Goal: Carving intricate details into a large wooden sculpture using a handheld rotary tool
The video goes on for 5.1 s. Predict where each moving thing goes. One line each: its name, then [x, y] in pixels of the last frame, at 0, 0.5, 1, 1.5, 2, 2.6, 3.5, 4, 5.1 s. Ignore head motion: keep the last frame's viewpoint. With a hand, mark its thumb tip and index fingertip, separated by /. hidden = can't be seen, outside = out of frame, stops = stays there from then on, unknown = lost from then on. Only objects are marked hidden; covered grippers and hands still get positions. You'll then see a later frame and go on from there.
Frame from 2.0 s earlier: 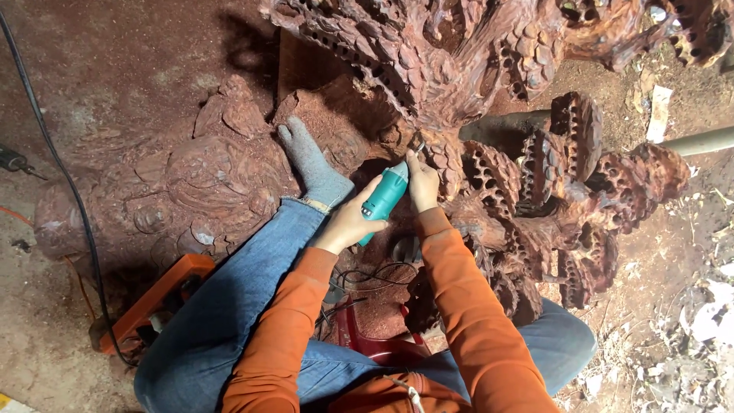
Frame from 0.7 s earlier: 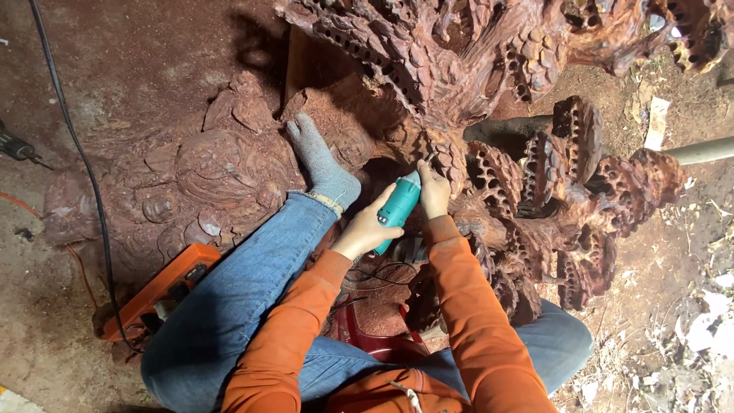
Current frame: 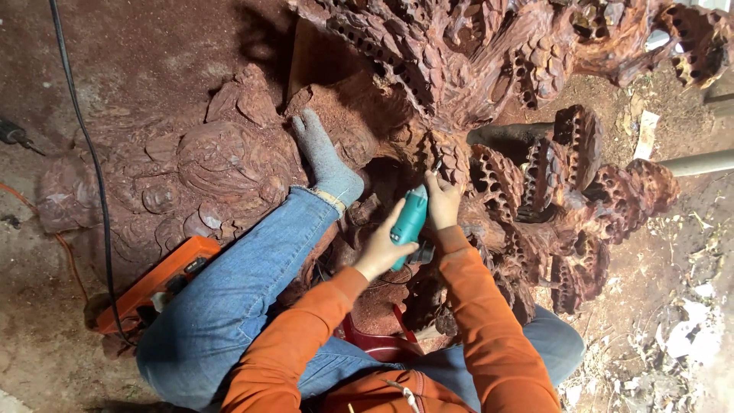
teal rotary carving tool: [412, 216] [412, 215] [414, 217] [412, 214] [411, 222] [391, 255] [357, 158] [353, 159] [355, 144]
left hand: [422, 245]/[406, 197] [427, 242]/[410, 197] [430, 243]/[410, 199] [427, 240]/[409, 197] [429, 250]/[406, 206] [411, 290]/[390, 230] [336, 186]/[360, 141] [334, 185]/[358, 140] [326, 163]/[365, 125]
right hand: [426, 171]/[425, 187] [427, 168]/[426, 185] [427, 170]/[427, 188] [426, 167]/[426, 183] [422, 176]/[422, 191] [406, 203]/[398, 216] [392, 137]/[377, 139] stops

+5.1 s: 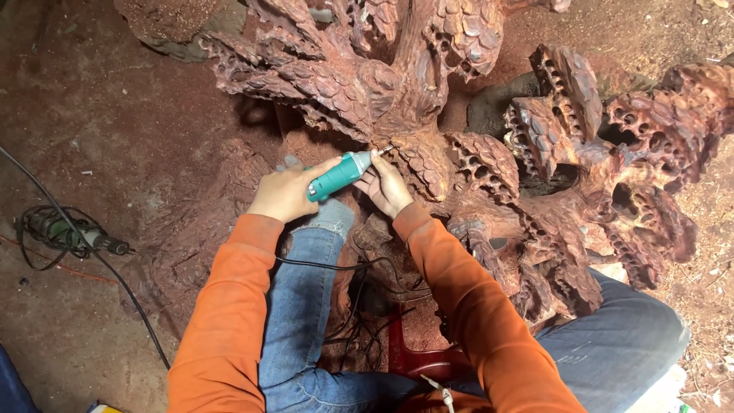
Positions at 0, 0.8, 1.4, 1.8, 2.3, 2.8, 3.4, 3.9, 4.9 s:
left hand: [313, 206]/[334, 159] [309, 202]/[334, 156] [311, 215]/[332, 164] [315, 214]/[332, 165] [317, 213]/[333, 165] [316, 210]/[332, 163] [316, 206]/[331, 159] [320, 225]/[330, 172] [334, 222]/[340, 169]

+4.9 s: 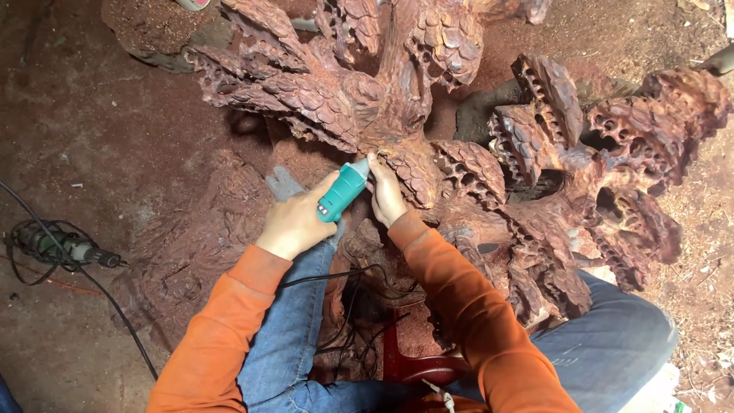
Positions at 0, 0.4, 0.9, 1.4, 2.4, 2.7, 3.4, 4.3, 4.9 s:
teal rotary carving tool: [343, 192] [341, 191] [344, 197] [352, 252] [392, 259] stops
left hand: [329, 228]/[335, 175] [331, 227]/[334, 174] [331, 235]/[338, 182] [353, 302]/[350, 237] [404, 290]/[382, 240] [404, 288]/[385, 236] [411, 289]/[382, 242] [424, 288]/[392, 239] [422, 286]/[391, 237]
right hand: [369, 151]/[360, 157] [364, 150]/[355, 159] [372, 157]/[363, 165] [379, 204]/[366, 213] [410, 203]/[395, 215] [413, 203]/[396, 216] [403, 205]/[389, 218] [409, 197]/[392, 214] [408, 198]/[391, 214]

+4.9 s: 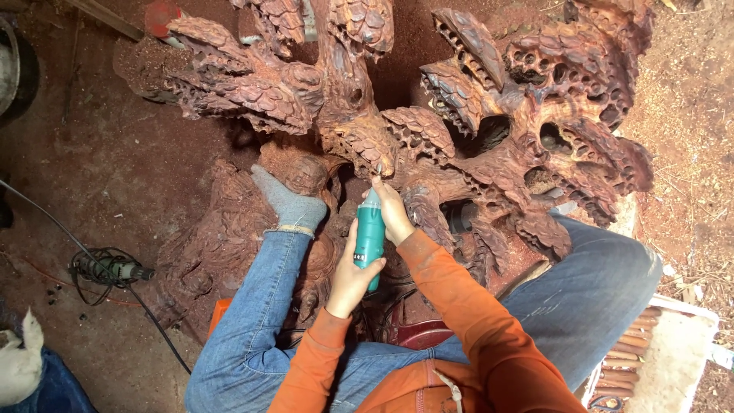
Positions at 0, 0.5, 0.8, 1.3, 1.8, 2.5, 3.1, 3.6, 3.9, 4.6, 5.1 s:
teal rotary carving tool: [369, 233] [370, 235] [370, 236] [368, 231] [368, 229] [370, 225] [366, 270] [365, 242] [366, 237] [365, 243] [368, 231]
left hand: [390, 253]/[358, 214] [392, 254]/[358, 217] [391, 255]/[356, 219] [386, 253]/[357, 209] [387, 250]/[356, 207] [390, 246]/[360, 202] [375, 301]/[355, 258] [382, 269]/[358, 223] [382, 265]/[358, 221] [381, 264]/[353, 223] [381, 258]/[359, 211]
right hand: [375, 176]/[364, 195] [372, 178]/[364, 196] [369, 179]/[361, 197] [380, 175]/[367, 195] [377, 172]/[365, 192] [380, 171]/[368, 191] [375, 221]/[371, 238] [376, 192]/[369, 209] [375, 188]/[371, 203] [369, 191]/[366, 207] [385, 181]/[370, 199]

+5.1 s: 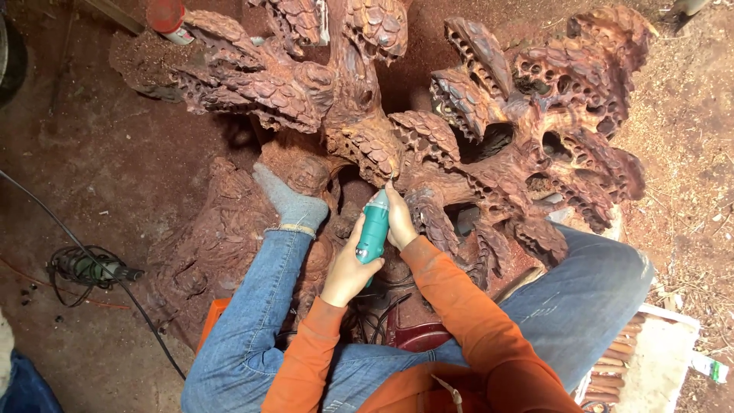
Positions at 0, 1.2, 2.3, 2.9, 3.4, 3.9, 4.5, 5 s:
teal rotary carving tool: [374, 229] [376, 230] [387, 234] stops
right hand: [391, 180]/[376, 198] [392, 180]/[376, 198] [393, 181]/[386, 198] [394, 180]/[386, 196] [399, 177]/[392, 194] [402, 179]/[395, 196] stops

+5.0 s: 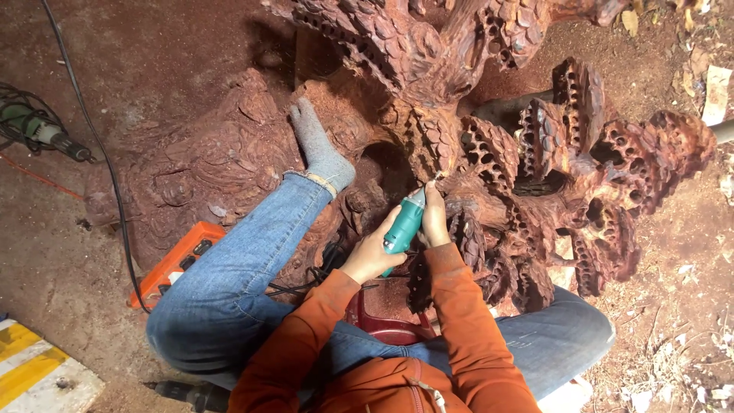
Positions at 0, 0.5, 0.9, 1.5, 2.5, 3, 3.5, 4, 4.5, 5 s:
teal rotary carving tool: [405, 225] [404, 220] [406, 219] [392, 262] [448, 365] [467, 397] [462, 391] [457, 378] [416, 334] [407, 278]
left hand: [409, 257]/[402, 207] [411, 252]/[400, 203] [410, 252]/[402, 203] [414, 297]/[395, 238] unknown
right hand: [434, 181]/[417, 194] [429, 177]/[419, 187] [435, 177]/[422, 188] [411, 210]/[397, 222] [498, 315]/[468, 319] [525, 349]/[494, 351] [520, 351]/[493, 350] [510, 340]/[484, 339] [450, 288]/[431, 296] [453, 256]/[433, 255]

